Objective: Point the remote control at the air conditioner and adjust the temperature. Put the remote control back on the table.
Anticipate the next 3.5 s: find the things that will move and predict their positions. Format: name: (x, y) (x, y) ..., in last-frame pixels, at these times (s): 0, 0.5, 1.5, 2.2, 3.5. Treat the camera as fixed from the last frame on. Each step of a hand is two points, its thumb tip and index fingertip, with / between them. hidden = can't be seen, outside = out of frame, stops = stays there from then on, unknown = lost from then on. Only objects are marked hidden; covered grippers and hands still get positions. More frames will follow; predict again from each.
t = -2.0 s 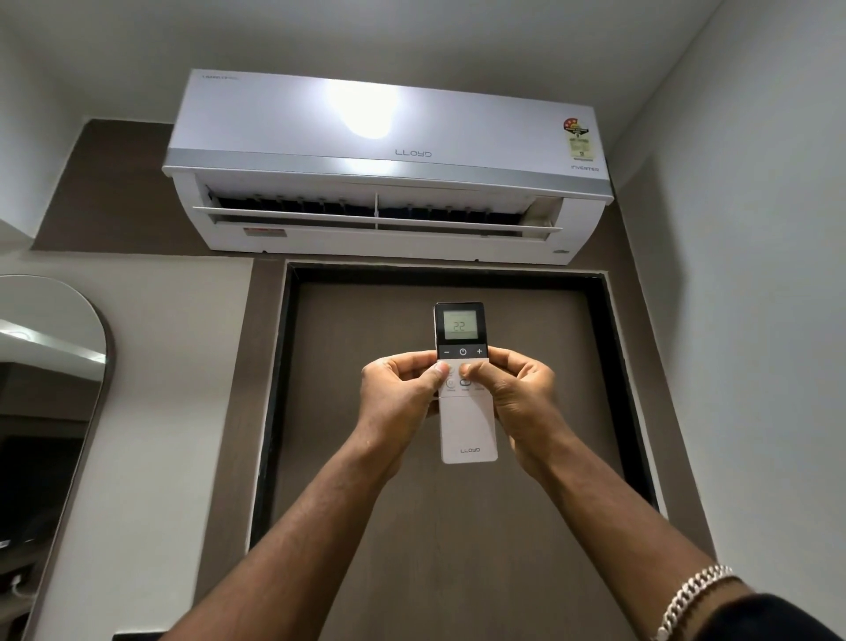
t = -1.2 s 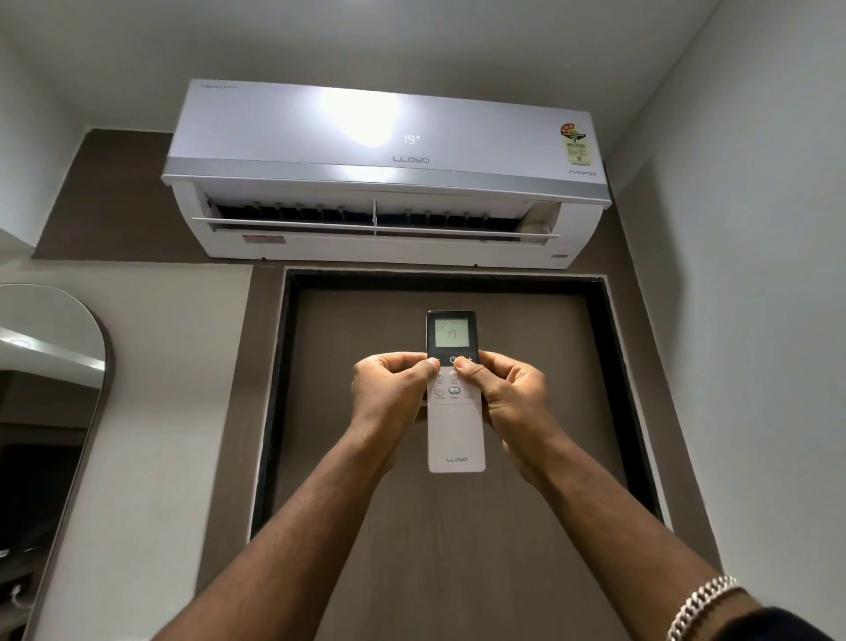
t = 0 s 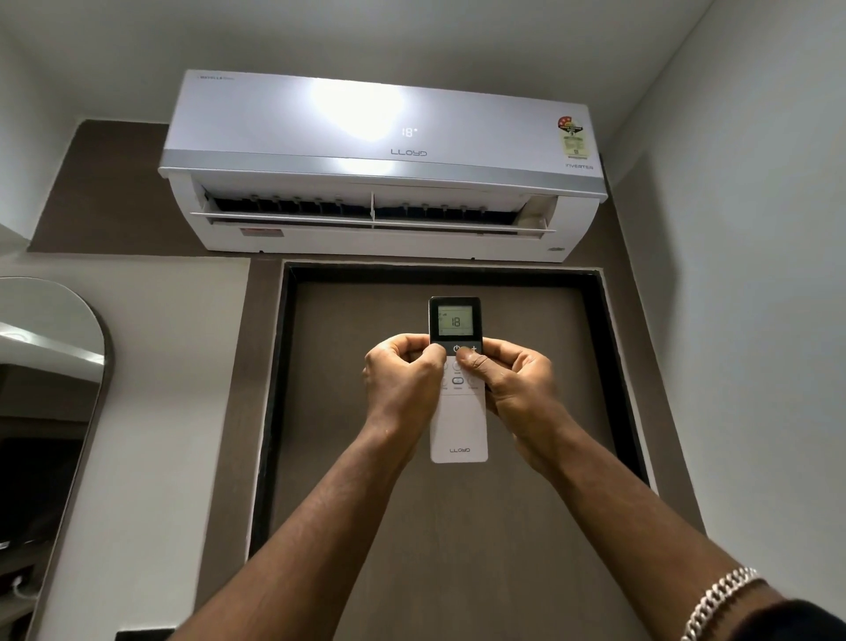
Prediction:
white air conditioner remote with black display: (457, 379) (466, 380) (467, 392) outside hidden
left hand: (438, 343)/(441, 345) (442, 342)/(445, 345) (449, 363)/(456, 355) outside unknown
right hand: (462, 353)/(460, 338) (469, 352)/(472, 338) (473, 364)/(470, 348) outside unknown

